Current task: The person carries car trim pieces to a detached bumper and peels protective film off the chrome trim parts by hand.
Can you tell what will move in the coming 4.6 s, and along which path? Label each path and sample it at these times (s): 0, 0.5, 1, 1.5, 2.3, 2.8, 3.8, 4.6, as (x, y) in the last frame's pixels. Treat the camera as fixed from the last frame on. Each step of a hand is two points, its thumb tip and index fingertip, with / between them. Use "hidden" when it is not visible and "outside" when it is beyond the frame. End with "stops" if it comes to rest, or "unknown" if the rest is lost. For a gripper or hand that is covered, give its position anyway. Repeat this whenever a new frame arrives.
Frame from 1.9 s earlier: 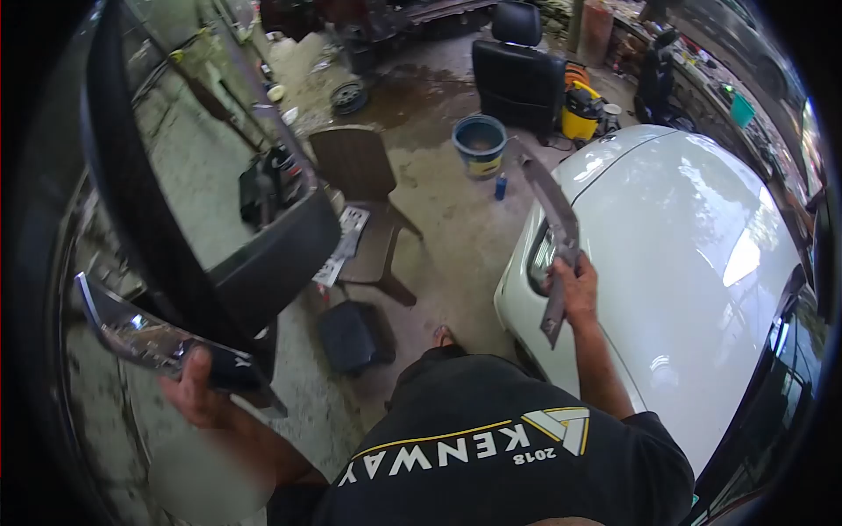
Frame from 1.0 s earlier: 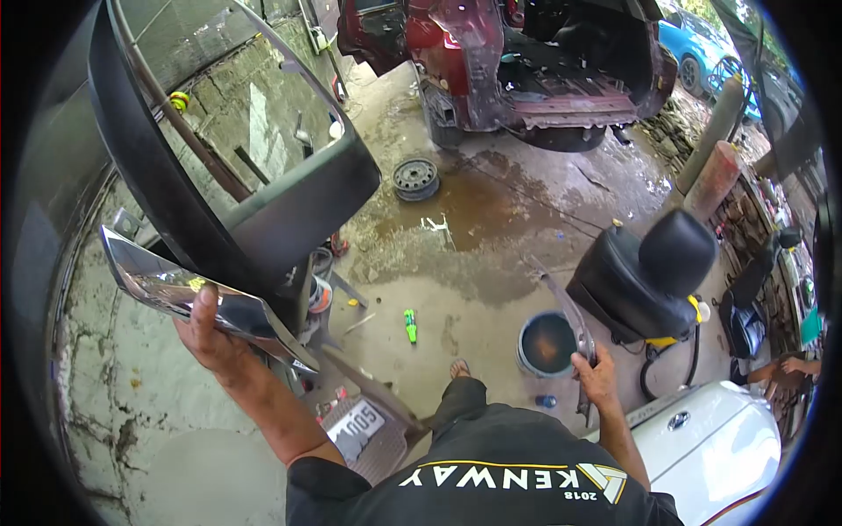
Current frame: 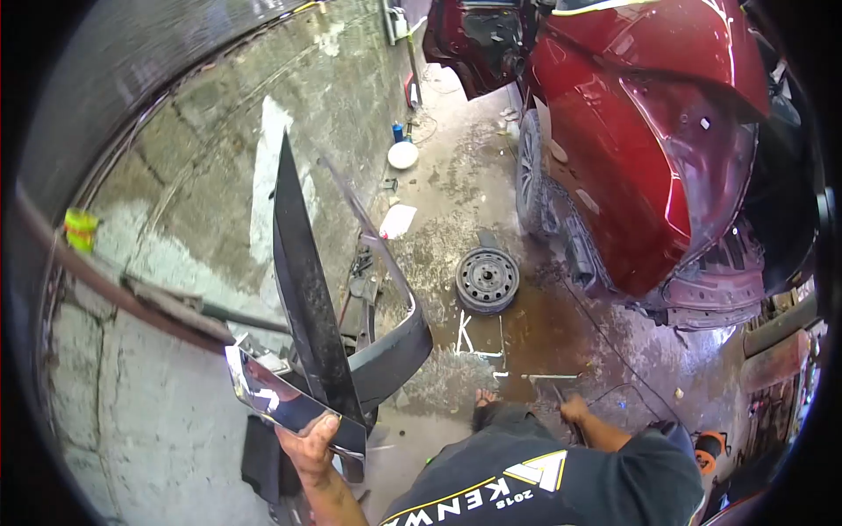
black U-shaped bumper trim: (353, 371) (379, 165) (379, 87) (391, 50) (399, 29) (405, 27) (422, 25) (423, 23)
chrome C-shaped bumper trim: (289, 408) (334, 179) (356, 88) (374, 50) (388, 30) (394, 27) (412, 25) (413, 23)
bent grey metal bracket: (560, 398) (516, 264) (485, 210) (468, 140) (422, 77) (445, 74) (444, 33) (445, 13)
left hand: (330, 420)/(295, 386) (357, 185)/(339, 181) (367, 93)/(363, 91) (383, 54)/(379, 54) (393, 32)/(391, 31) (399, 30)/(398, 30) (417, 27)/(415, 27) (418, 24)/(416, 24)
right hand: (553, 405)/(562, 409) (511, 265)/(517, 274) (482, 209)/(492, 226) (470, 138)/(478, 148) (417, 75)/(427, 76) (443, 71)/(448, 74) (445, 31)/(449, 35) (448, 15)/(448, 13)

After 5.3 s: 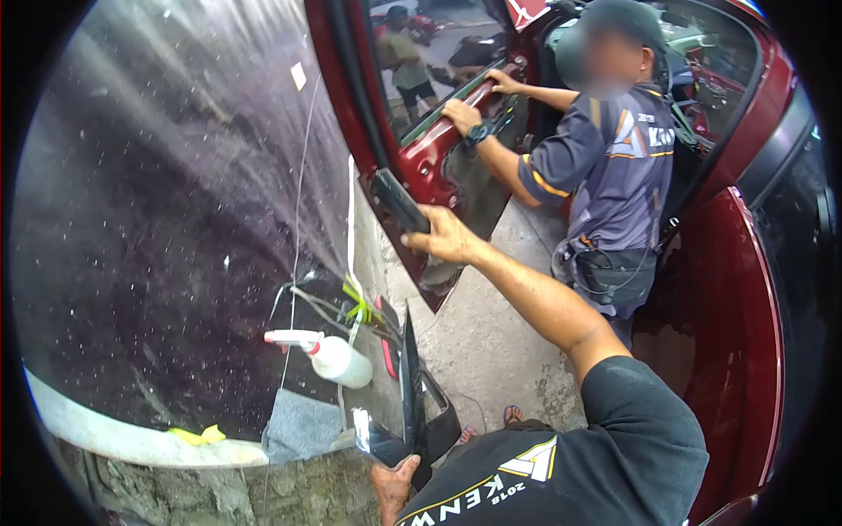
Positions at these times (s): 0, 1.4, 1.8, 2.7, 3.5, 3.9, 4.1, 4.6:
black U-shaped bumper trim: (424, 421) (433, 381) (428, 323) (429, 327) (448, 269) (417, 184) (408, 149) (405, 104)
chrome C-shaped bumper trim: (382, 443) (395, 399) (393, 337) (389, 343) (407, 270) (386, 182) (382, 149) (379, 103)
bent grey metal bracket: (401, 204) (427, 185) (448, 181) (546, 166) (592, 185) (560, 121) (514, 140) (490, 114)
red SUV front door: (428, 151) (504, 145) (518, 129) (543, 196) (578, 214) (582, 180) (608, 179) (608, 179)
left hand: (415, 457)/(398, 451) (423, 420)/(407, 411) (421, 352)/(404, 338) (421, 353)/(413, 349) (435, 279)/(430, 278) (406, 193)/(400, 189) (398, 156)/(393, 154) (394, 107)/(388, 104)
right hand: (406, 243)/(410, 232) (450, 216)/(448, 189) (467, 213)/(466, 190) (537, 189)/(552, 153) (567, 156)/(574, 142) (551, 138)/(556, 119) (491, 152)/(507, 151) (478, 118)/(483, 116)

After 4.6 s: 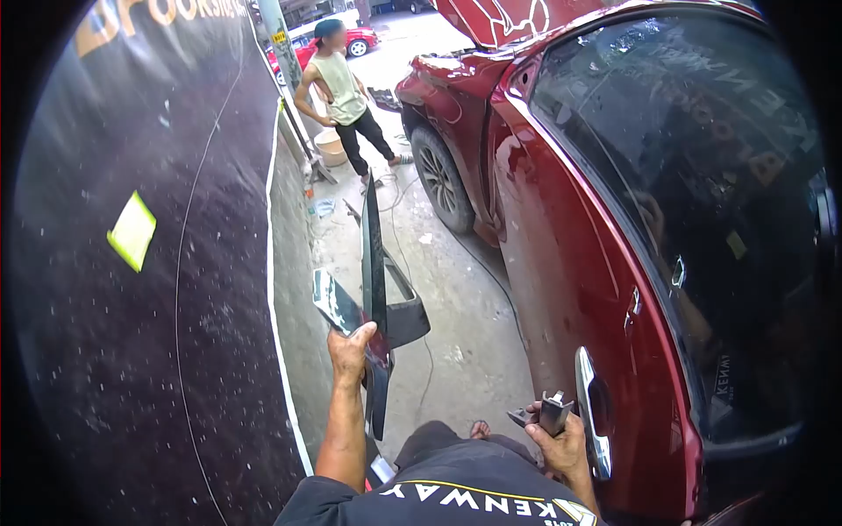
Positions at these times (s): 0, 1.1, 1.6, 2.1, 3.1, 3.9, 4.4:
black U-shaped bumper trim: (389, 313) (326, 156) (310, 144) (303, 131) (302, 115) (306, 86) (313, 74)
chrome C-shaped bumper trim: (345, 313) (305, 159) (292, 146) (287, 134) (288, 117) (294, 87) (303, 75)
bent grey metal bracket: (549, 416) (395, 154) (372, 122) (371, 130) (363, 125) (365, 130) (364, 123)
left hand: (372, 324)/(360, 311) (317, 164)/(310, 164) (301, 147)/(297, 150) (294, 133)/(292, 136) (293, 116)/(292, 118) (301, 86)/(299, 88) (308, 76)/(307, 75)
right hand: (530, 427)/(536, 408) (388, 157)/(395, 157) (368, 124)/(373, 125) (368, 131)/(373, 133) (358, 127)/(363, 129) (356, 132)/(361, 135) (355, 125)/(358, 128)

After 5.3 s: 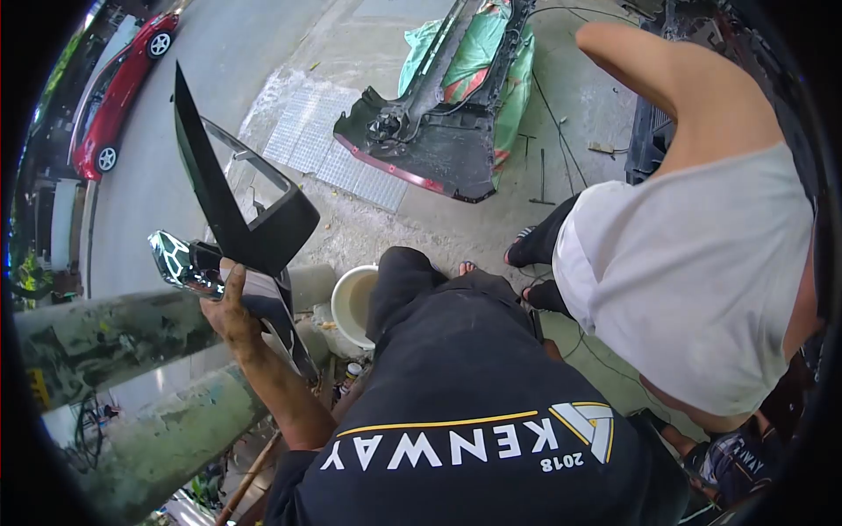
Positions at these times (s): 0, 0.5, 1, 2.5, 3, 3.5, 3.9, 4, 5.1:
black U-shaped bumper trim: (257, 230) (212, 101) (236, 33) outside outside outside outside outside outside
chrome C-shaped bumper trim: (217, 276) (177, 131) (203, 44) outside outside outside outside outside (497, 8)
bent grey metal bracket: (543, 304) (444, 224) (358, 97) outside (482, 11) (481, 38) stops
left hand: (236, 273)/(221, 267) (191, 128)/(185, 126) (211, 49)/(213, 45) outside outside outside outside outside outside
right hand: (528, 347)/(532, 349) (417, 226)/(429, 232) (329, 78)/(340, 90) outside (470, 1)/outside (464, 24)/(471, 26) (440, 13)/(451, 16) (409, 8)/(420, 12) outside

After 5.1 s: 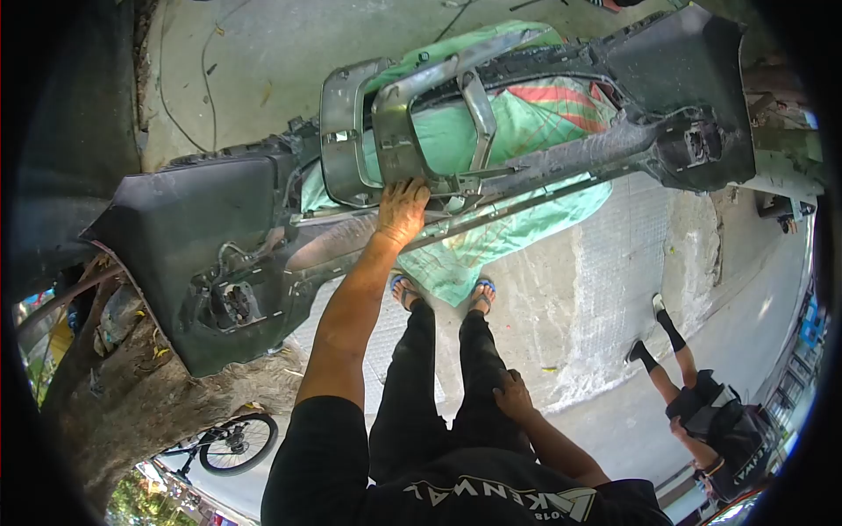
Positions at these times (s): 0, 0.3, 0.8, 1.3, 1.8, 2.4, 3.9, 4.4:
black U-shaped bumper trim: (342, 138) (355, 130) (350, 140) (350, 140) (350, 140) (350, 140) (340, 161) (346, 129)
chrome C-shaped bumper trim: (399, 131) (398, 121) (409, 153) stops
left hand: (422, 207)/(424, 193) (431, 206)/(430, 191) (443, 245)/(436, 218) (447, 465)/(447, 449) (341, 468)/(351, 471) (287, 431)/(289, 433) (291, 344)/(293, 341) (291, 354)/(294, 347)
right hand: (496, 396)/(504, 374) (502, 395)/(509, 376) (517, 400)/(522, 381) (523, 452)/(525, 440) (414, 489)/(431, 493) (346, 278)/(358, 271) (362, 230)/(356, 212) (350, 181)/(359, 171)

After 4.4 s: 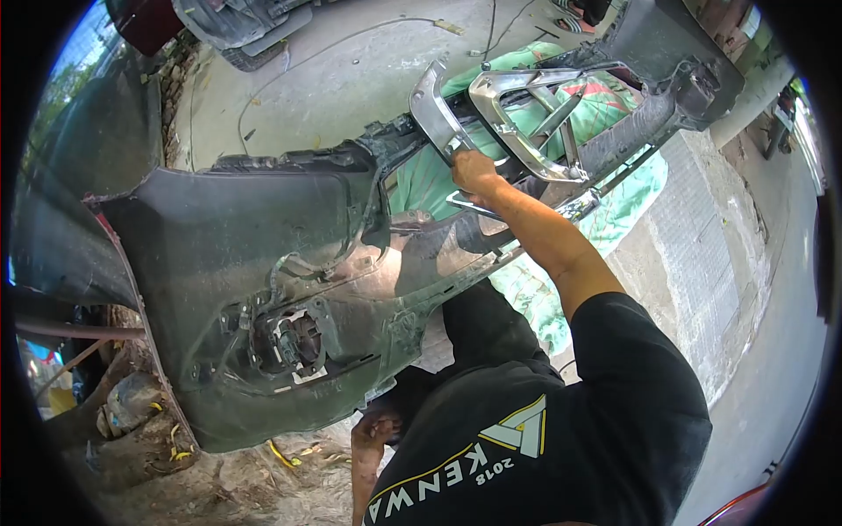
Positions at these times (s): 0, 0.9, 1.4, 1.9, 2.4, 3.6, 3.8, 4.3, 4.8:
black U-shaped bumper trim: (437, 121) (426, 76) (506, 45) (724, 128) (757, 245) (554, 344) (562, 342) (655, 322) (666, 315)
left hand: (390, 422)/(391, 415) (305, 490)/(298, 460) (341, 490)/(340, 455) (464, 451)/(483, 413) (561, 326)/(561, 278) (455, 281)/(488, 276) (462, 271)/(486, 261) (449, 280)/(460, 257) (463, 290)/(479, 275)
right hand: (451, 171)/(458, 162) (425, 140)/(431, 133) (488, 50)/(500, 64) (765, 149)/(761, 149) (792, 294)/(796, 256) (637, 299)/(611, 302) (661, 304)/(633, 306) (758, 323)/(744, 307) (771, 316)/(763, 300)

